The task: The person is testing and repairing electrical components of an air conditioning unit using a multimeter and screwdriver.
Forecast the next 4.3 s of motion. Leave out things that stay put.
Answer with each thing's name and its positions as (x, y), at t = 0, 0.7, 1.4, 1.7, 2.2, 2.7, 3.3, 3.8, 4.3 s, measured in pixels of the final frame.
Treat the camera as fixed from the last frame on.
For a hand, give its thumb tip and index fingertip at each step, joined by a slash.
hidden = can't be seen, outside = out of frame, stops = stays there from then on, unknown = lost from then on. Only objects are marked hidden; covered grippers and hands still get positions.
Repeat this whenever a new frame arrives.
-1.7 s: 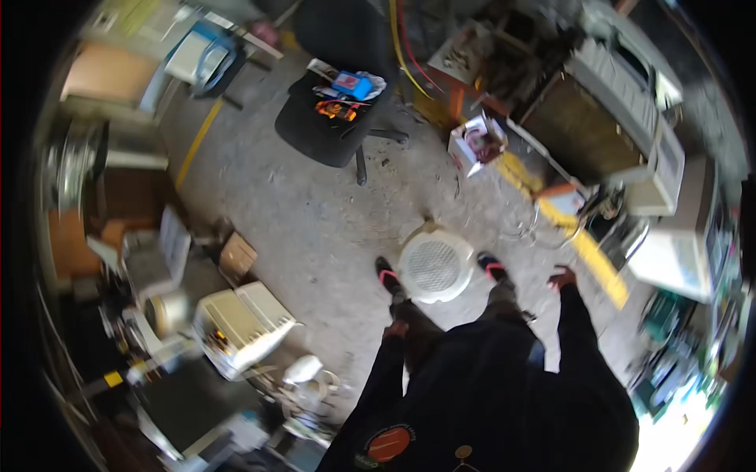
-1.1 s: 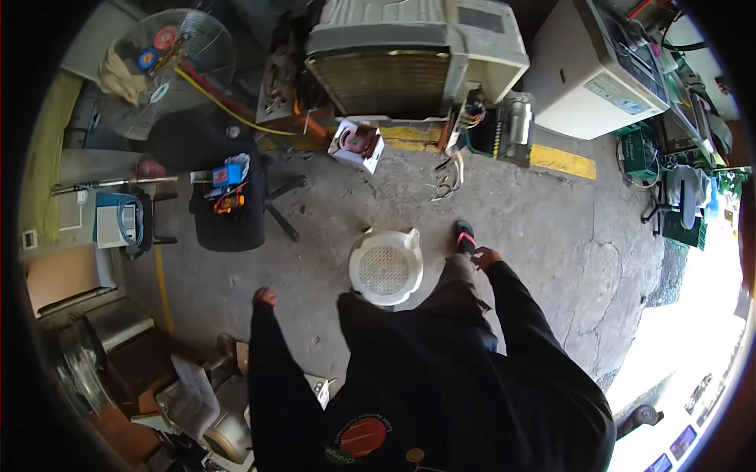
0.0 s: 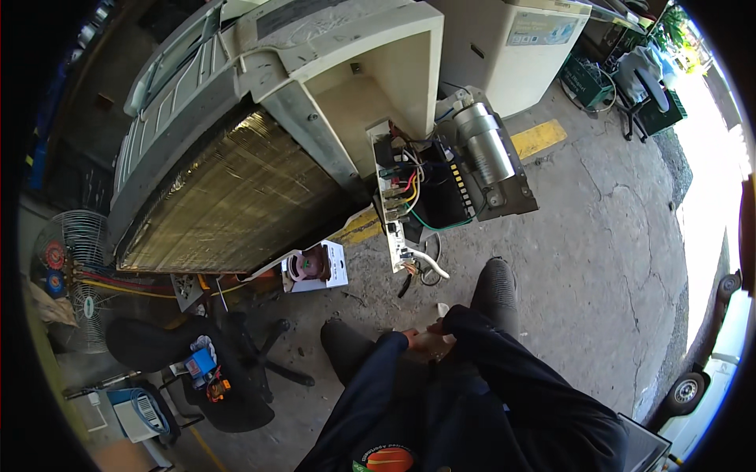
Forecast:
white plastic stool: (432, 342) (424, 317) (426, 324) (428, 328) (430, 335) (430, 335) hidden hidden hidden
blue plastic hinged case: (201, 361) (201, 361) (201, 361) (201, 361) (203, 353) (224, 381) (493, 308) (504, 282) (494, 301)
left hand: (423, 349)/(419, 336) (421, 322)/(418, 307) (355, 326)/(355, 315) (240, 362)/(239, 358) (189, 329)/(189, 345) (231, 388)/(213, 391) (496, 341)/(483, 303) (504, 297)/(499, 269) (484, 300)/(472, 288)
right hand: (426, 323)/(426, 309) (408, 295)/(403, 285) (460, 286)/(451, 272) (507, 245)/(503, 231) (538, 261)/(537, 252) (465, 308)/(461, 289) (494, 330)/(508, 277) (516, 289)/(505, 256) (510, 298)/(488, 263)

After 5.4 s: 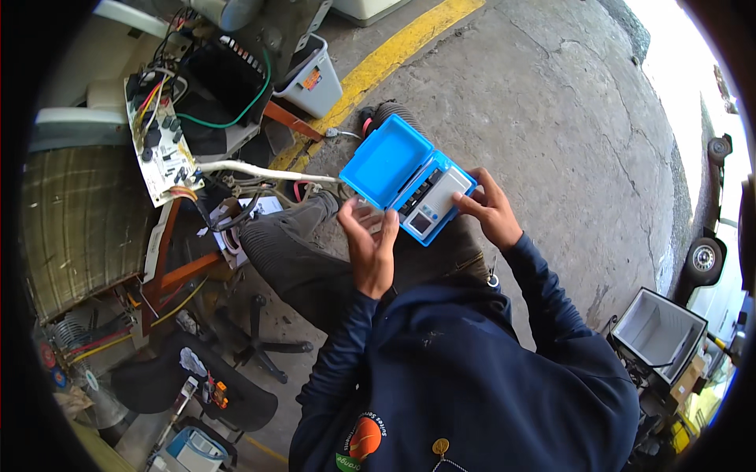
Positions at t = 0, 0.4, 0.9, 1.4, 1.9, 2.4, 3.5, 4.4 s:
blue plastic hinged case: (409, 181) (405, 184) (398, 185) (409, 183) (376, 240) (252, 387) (208, 373) (208, 373)
white remote control: (437, 203) (430, 211) (426, 216) (438, 207) (401, 272) (244, 387) hidden (254, 410)
circuit board on blue base: (417, 192) (411, 201) (409, 203) (531, 147) (504, 162) (435, 143) (437, 140) (443, 129)
left hand: (383, 217)/(367, 200) (387, 187)/(385, 174) (384, 186)/(390, 172) (398, 194)/(403, 183) (362, 247)/(367, 241) (259, 400)/(257, 383) (188, 361)/(198, 366) (256, 408)/(267, 413)
right hand: (458, 196)/(455, 183) (440, 199)/(438, 176) (427, 190)/(416, 180) (538, 147)/(514, 120) (506, 155)/(486, 136) (432, 134)/(417, 127) (436, 130)/(439, 134) (433, 132)/(440, 126)

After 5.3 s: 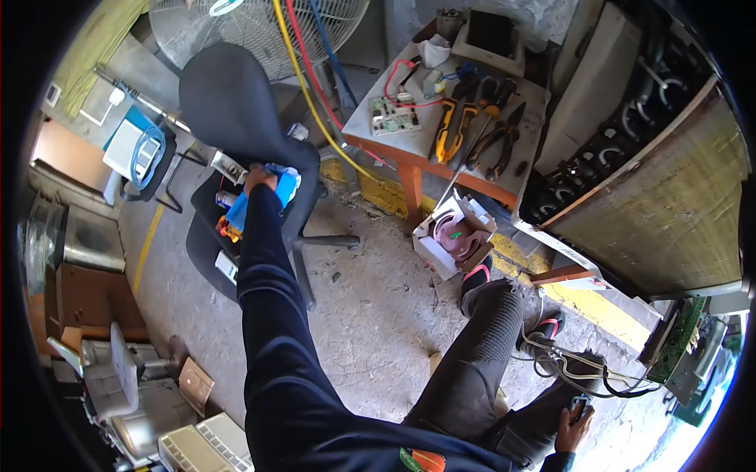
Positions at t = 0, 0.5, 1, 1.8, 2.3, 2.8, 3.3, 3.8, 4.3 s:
blue plastic hinged case: (262, 195) (261, 192) (259, 203) (280, 219) (468, 392) (484, 387) (489, 386) (488, 383) (494, 377)
circuit board on blue base: (578, 409) (579, 406) (579, 407) (581, 428) (518, 408) (531, 410) stops
left hand: (265, 174)/(259, 171) (258, 179)/(252, 173) (268, 177)/(267, 178) (302, 207)/(295, 184) (500, 406)/(519, 387) (507, 401)/(522, 383) (513, 402)/(520, 385) (516, 396)/(520, 382) (521, 391)/(519, 382)
right hand: (566, 411)/(587, 404) (568, 408)/(587, 400) (568, 409)/(586, 401) (574, 428)/(582, 415) (500, 416)/(513, 397) (514, 415)/(528, 390) (512, 414)/(530, 388) (510, 415)/(531, 388) (519, 407)/(527, 384)

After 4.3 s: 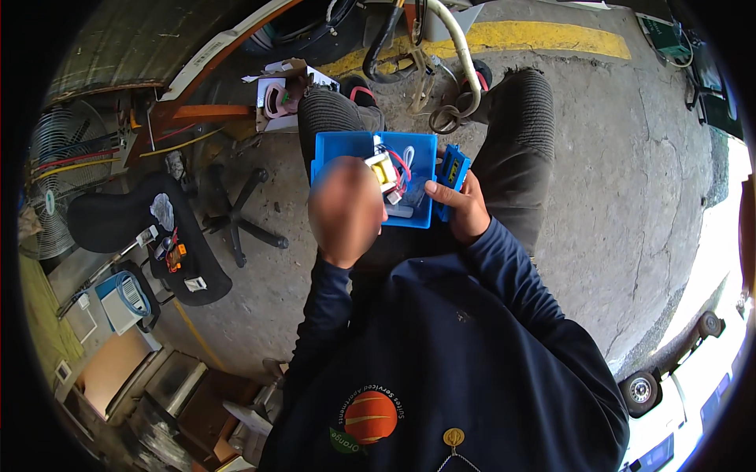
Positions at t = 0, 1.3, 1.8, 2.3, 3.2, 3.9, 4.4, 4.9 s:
blue plastic hinged case: (373, 179) (369, 187) (360, 195) stops
circuit board on blue base: (451, 177) (446, 178) (437, 179) stops
small transformer with red and blue wires: (383, 172) (339, 206) (293, 246) (387, 166) (396, 170) stops
left hand: (371, 178)/(375, 167) (315, 187)/(353, 183) (281, 254)/(283, 210) (394, 173)/(389, 151) (392, 160)/(376, 158) (398, 165)/(373, 158) (400, 167)/(373, 161) (399, 170)/(376, 165)
right hand: (426, 189)/(429, 157) (423, 193)/(425, 157) (416, 192)/(416, 159) (410, 195)/(412, 165) stops

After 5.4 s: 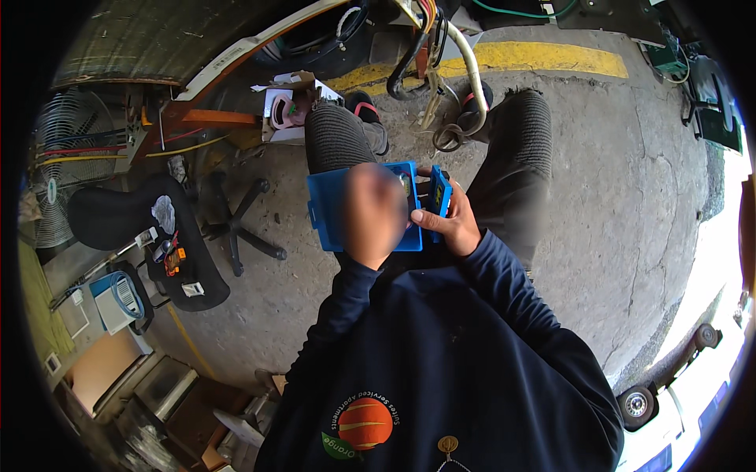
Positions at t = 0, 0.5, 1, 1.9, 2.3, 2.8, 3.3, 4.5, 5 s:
blue plastic hinged case: (364, 208) (363, 209) (364, 209) (363, 209) (365, 207) (374, 201) (301, 207) (160, 236) (160, 236)
circuit board on blue base: (438, 197) (439, 198) (441, 199) (441, 198) (441, 197) (452, 192) (392, 180) (435, 169) (339, 176)
small transformer with red and blue wires: (403, 188) (402, 190) (405, 187) (406, 193) (403, 206) (310, 291) (341, 267) (221, 208) (324, 211)
left hand: (398, 183)/(381, 180) (401, 184)/(384, 181) (402, 183)/(389, 178) (407, 194)/(393, 178) (388, 198)/(385, 182) (307, 257)/(321, 272) (339, 248)/(337, 234) (195, 213)/(206, 203) (341, 203)/(342, 200)
right hand: (413, 216)/(419, 175) (414, 218)/(420, 177) (416, 222)/(422, 176) (415, 221)/(419, 176) (414, 219)/(420, 176) (426, 210)/(428, 172) (367, 205)/(366, 171) (412, 189)/(419, 153) (352, 218)/(325, 147)

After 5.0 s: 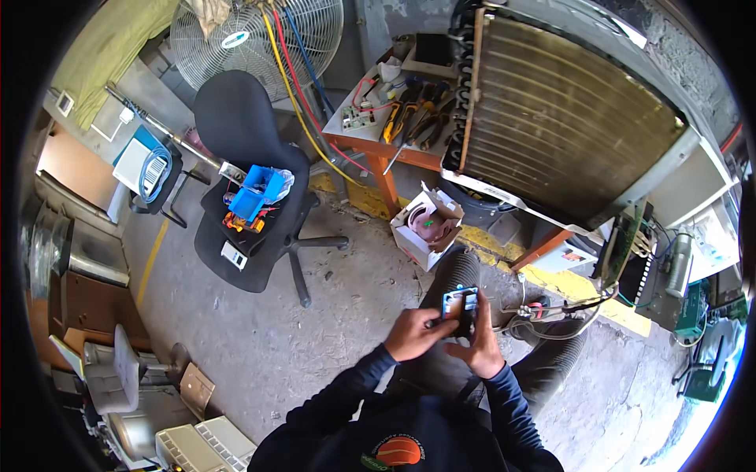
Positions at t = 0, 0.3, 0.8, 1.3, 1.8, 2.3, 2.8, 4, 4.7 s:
blue plastic hinged case: (256, 194) (256, 194) (256, 194) (256, 194) (256, 194) (256, 194) (256, 194) (249, 190) (369, 272)
circuit board on blue base: (459, 309) (424, 281) (642, 46) (645, 60) (645, 60) (645, 60) (645, 60) hidden hidden
small transformer with red and blue wires: (432, 322) (397, 310) (585, 14) (516, 405) (566, 360) (522, 370) (498, 343) (483, 342) (441, 320)
left hand: (451, 327)/(448, 325) (407, 287)/(415, 287) (623, 9)/(598, 18) (561, 391)/(554, 404) (559, 376)/(580, 342) (534, 365)/(549, 349) (492, 337)/(498, 331) (249, 196)/(261, 195) (383, 307)/(398, 311)
right hand: (449, 342)/(479, 289) (471, 364)/(479, 318) (491, 359)/(497, 338) (525, 365)/(530, 343) (572, 375)/(577, 360) (540, 364)/(538, 360) (492, 346)/(499, 324) (493, 327)/(485, 322) (429, 298)/(427, 298)

